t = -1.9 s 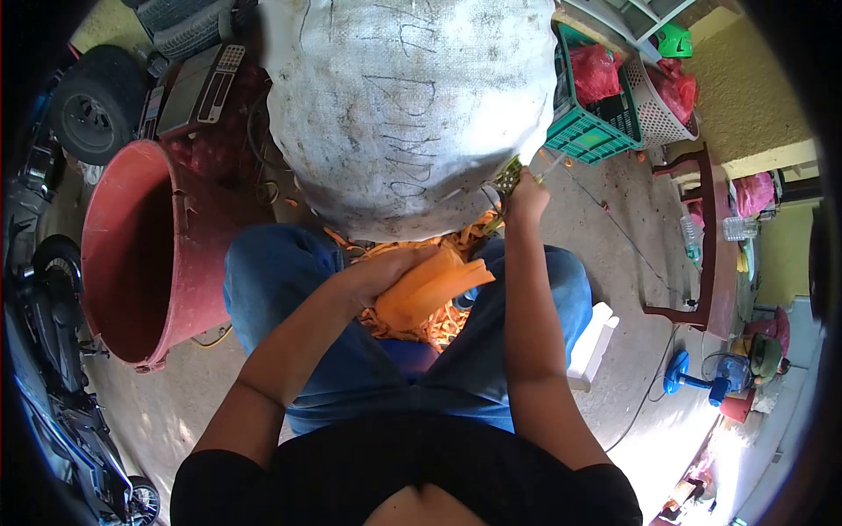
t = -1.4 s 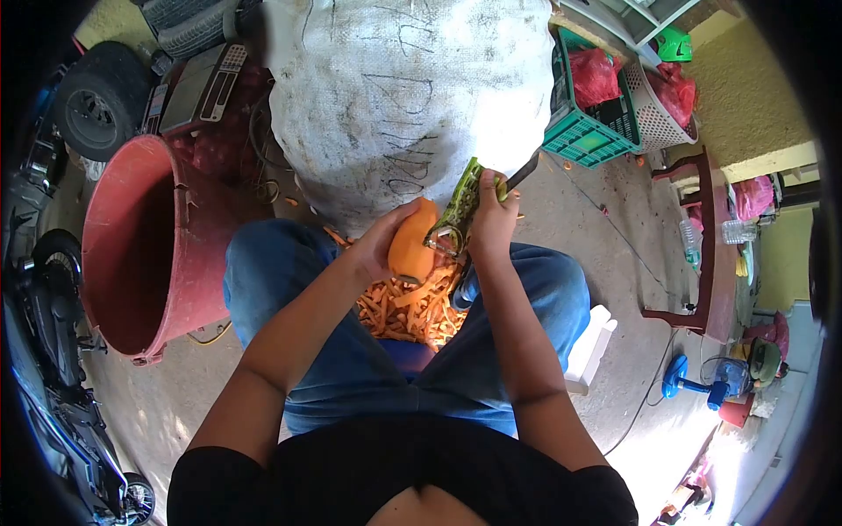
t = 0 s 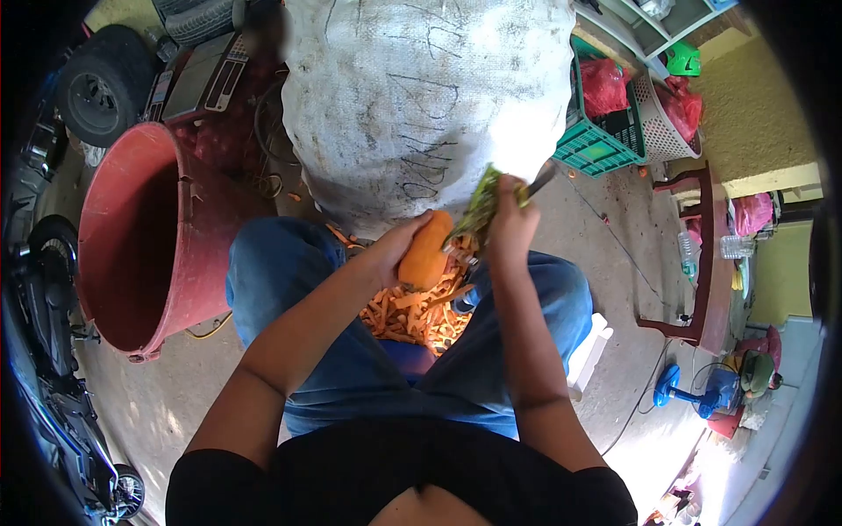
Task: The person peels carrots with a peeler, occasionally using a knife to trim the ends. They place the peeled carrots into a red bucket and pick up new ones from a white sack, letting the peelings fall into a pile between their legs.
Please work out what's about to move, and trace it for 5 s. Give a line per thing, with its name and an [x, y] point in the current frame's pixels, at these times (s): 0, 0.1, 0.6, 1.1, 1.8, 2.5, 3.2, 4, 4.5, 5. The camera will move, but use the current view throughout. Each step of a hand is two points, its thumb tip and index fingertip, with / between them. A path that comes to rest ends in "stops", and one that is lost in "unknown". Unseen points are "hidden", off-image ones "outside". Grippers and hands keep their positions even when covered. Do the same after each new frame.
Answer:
thick orange carrot: [425, 251] [418, 250] [423, 266] [428, 240] [424, 240] [431, 247] [433, 214] [440, 227] [454, 258] [445, 226]
green grater-style peeler: [478, 210] [441, 229] [509, 198] [474, 229] [514, 219] [500, 220] [486, 232] [465, 258] [462, 261] [458, 264]
small paring knife: [534, 185] [489, 200] [558, 183] [497, 187] [548, 182] [527, 185] [502, 204] [468, 217] [442, 206] [470, 192]
left hand: [429, 212]/[449, 233] [427, 205]/[451, 223] [449, 239]/[448, 238] [427, 218]/[443, 220] [446, 251]/[436, 220] [440, 245]/[443, 231] [440, 250]/[439, 202] [443, 262]/[448, 218] [462, 287]/[470, 242] [444, 253]/[435, 207]
right hand: [506, 179]/[492, 187] [467, 192]/[463, 197] [543, 175]/[529, 180] [481, 193]/[481, 198] [528, 184]/[521, 192] [511, 186]/[507, 195] [493, 202]/[498, 203] [461, 224]/[471, 215] [449, 230]/[464, 228] [446, 216]/[438, 214]

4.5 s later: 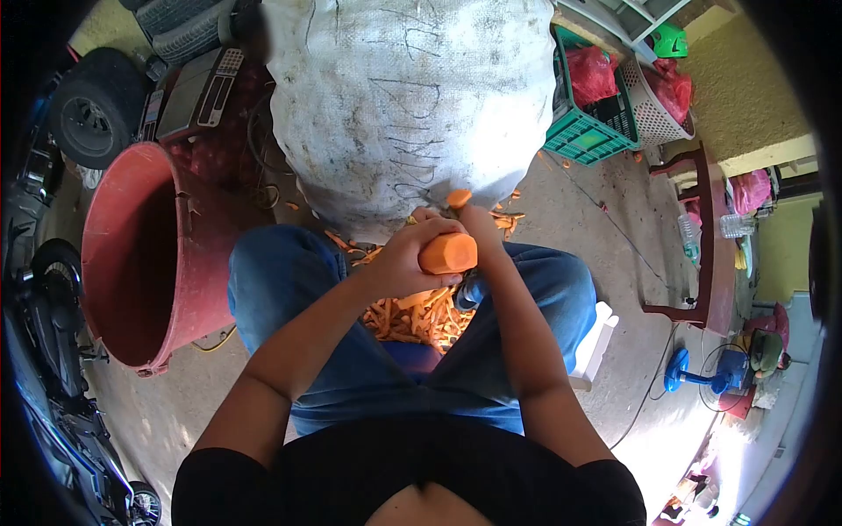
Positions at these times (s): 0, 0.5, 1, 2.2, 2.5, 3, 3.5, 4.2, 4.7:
thick orange carrot: [447, 254] [436, 223] [419, 211] [428, 256] [413, 247] [166, 256] hidden hidden hidden
green grater-style peeler: [457, 257] [453, 260] [451, 250] [446, 217] [448, 229] [453, 250] [448, 257] [442, 245] [437, 241]
small paring knife: [435, 204] [461, 188] [444, 214] [451, 207] [428, 220] [438, 212] [435, 224] [425, 217] [425, 214]
left hand: [457, 282]/[462, 237] [437, 250]/[425, 205] [423, 240]/[416, 205] [434, 281]/[440, 240] [416, 278]/[420, 229] [169, 271]/[163, 262] [164, 95]/[167, 96] outside outside
right hand: [444, 227]/[459, 224] [439, 214]/[430, 213] [451, 224]/[461, 215] [447, 212]/[454, 209] [439, 237]/[439, 230] [448, 225]/[456, 221] [443, 234]/[448, 226] [441, 225]/[442, 216] [438, 222]/[440, 212]

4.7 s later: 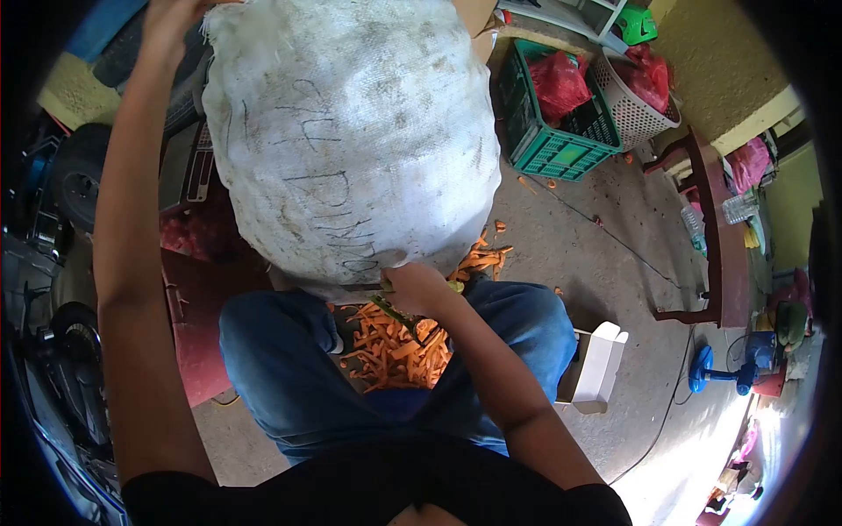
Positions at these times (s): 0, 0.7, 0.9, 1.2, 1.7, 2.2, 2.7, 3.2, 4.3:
long tapered carrot: hidden [385, 319] [406, 340] [391, 310] [391, 323] [405, 352] [387, 330] [385, 316] [401, 343]
green grater-style peeler: [391, 312] [464, 284] [470, 275] [444, 273] [393, 296] [483, 242] [382, 303] [440, 260] [466, 241]
small paring knife: [376, 287] [487, 234] [500, 234] [480, 233] [432, 262] [518, 234] [416, 272] [489, 241] [500, 228]
left hand: outside [341, 322]/[371, 320] [364, 344]/[402, 342] [381, 325]/[409, 314] [385, 290]/[407, 294] [397, 321]/[417, 339] [379, 292]/[400, 298] [382, 295]/[403, 303] [393, 321]/[411, 335]
right hand: [388, 294]/[392, 281] [464, 246]/[457, 253] [475, 238]/[465, 245] [457, 236]/[444, 240] [406, 260]/[403, 266] [505, 220]/[500, 231] [396, 268]/[400, 271] [464, 234]/[455, 243] [479, 222]/[478, 228]

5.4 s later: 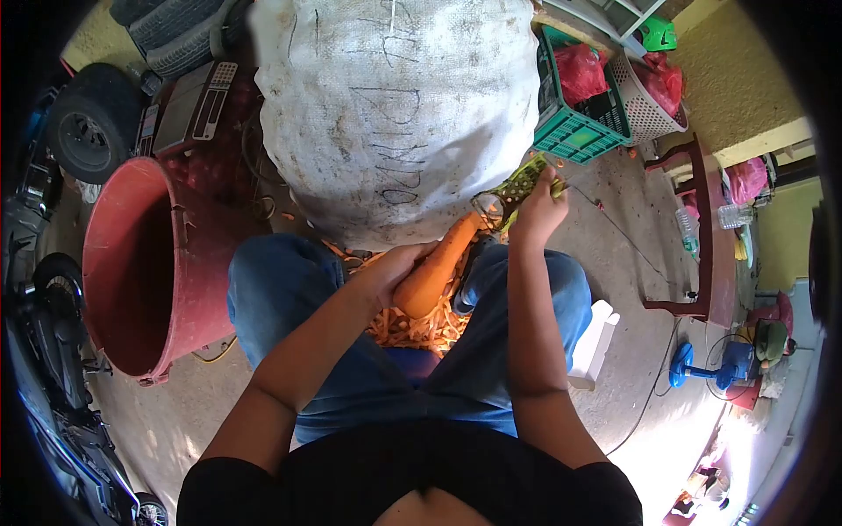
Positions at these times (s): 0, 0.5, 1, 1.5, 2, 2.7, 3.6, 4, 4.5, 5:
long tapered carrot: [437, 268] [425, 261] [449, 290] [424, 257] [428, 248] [426, 236] [434, 263] [432, 246] [426, 249] [435, 253]
green grater-style peeler: [516, 188] [435, 226] [523, 186] [434, 223] [494, 198] [473, 211] [519, 187] [477, 206] [437, 226] [515, 186]
small paring knife: [563, 185] [482, 194] [563, 179] [478, 191] [546, 183] [528, 194] [565, 184] [530, 184] [488, 195] [559, 184]
left hand: [435, 240]/[449, 254] [424, 221]/[447, 228] [445, 252]/[458, 271] [419, 218]/[440, 225] [427, 224]/[445, 240] [421, 217]/[437, 225] [430, 234]/[450, 250] [428, 224]/[453, 236] [420, 215]/[448, 224] [435, 232]/[455, 249]
right hand: [551, 169]/[539, 173] [458, 188]/[453, 200] [550, 164]/[539, 179] [458, 187]/[454, 193] [526, 170]/[512, 178] [502, 180]/[490, 184] [549, 168]/[538, 169] [512, 173]/[496, 180] [463, 188]/[454, 195] [544, 167]/[529, 172]

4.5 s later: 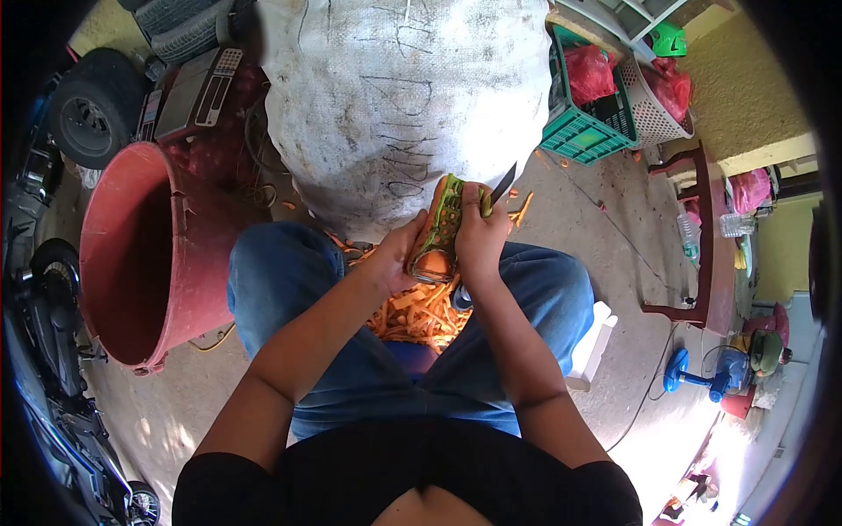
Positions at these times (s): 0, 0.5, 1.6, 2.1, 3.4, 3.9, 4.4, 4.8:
long tapered carrot: [432, 243] [441, 248] [427, 262] [438, 255] [442, 253] [443, 266] [431, 261] [436, 249]
green grater-style peeler: [443, 221] [523, 184] [437, 225] [511, 188] [530, 185] [506, 183] [436, 225] [506, 190]
small paring knife: [497, 192] [567, 184] [477, 192] [561, 181] [572, 180] [546, 174] [479, 193] [561, 183]
left hand: [427, 209]/[454, 219] [441, 226]/[460, 245] [430, 215]/[452, 223] [443, 225]/[460, 246] [442, 232]/[460, 255] [436, 229]/[456, 245] [426, 218]/[448, 229] [433, 231]/[452, 241]
right hand: [473, 183]/[462, 190] [553, 166]/[538, 171] [459, 185]/[457, 191] [541, 164]/[530, 171] [553, 164]/[540, 173] [529, 163]/[521, 169] [468, 184]/[465, 190] [534, 169]/[524, 175]

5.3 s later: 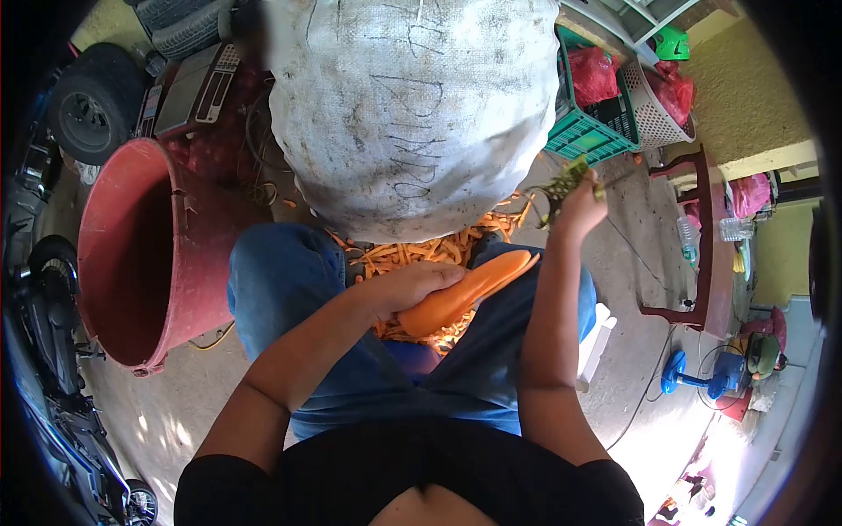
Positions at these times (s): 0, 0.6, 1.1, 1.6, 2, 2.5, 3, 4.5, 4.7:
long tapered carrot: [460, 295] [434, 236] [458, 259] [419, 208] [428, 228] [426, 223] [434, 266] hidden hidden
green grater-style peeler: [562, 188] [482, 232] [466, 239] [451, 246] [460, 243] [452, 253] [447, 225] hidden hidden
small paring knife: [599, 191] [488, 199] [467, 214] [481, 186] [487, 189] [452, 223] [454, 198] hidden hidden
left hand: [459, 266]/[469, 280] [447, 233]/[450, 233] [462, 282]/[469, 253] [402, 217]/[404, 191] [415, 253]/[422, 222] [416, 251]/[420, 230] [419, 275]/[429, 246] unknown
right hand: [583, 171]/[570, 175] [485, 204]/[490, 198] [457, 219]/[461, 214] [453, 197]/[443, 194] [464, 199]/[459, 202] [456, 227]/[458, 214] [456, 210]/[465, 208] unknown

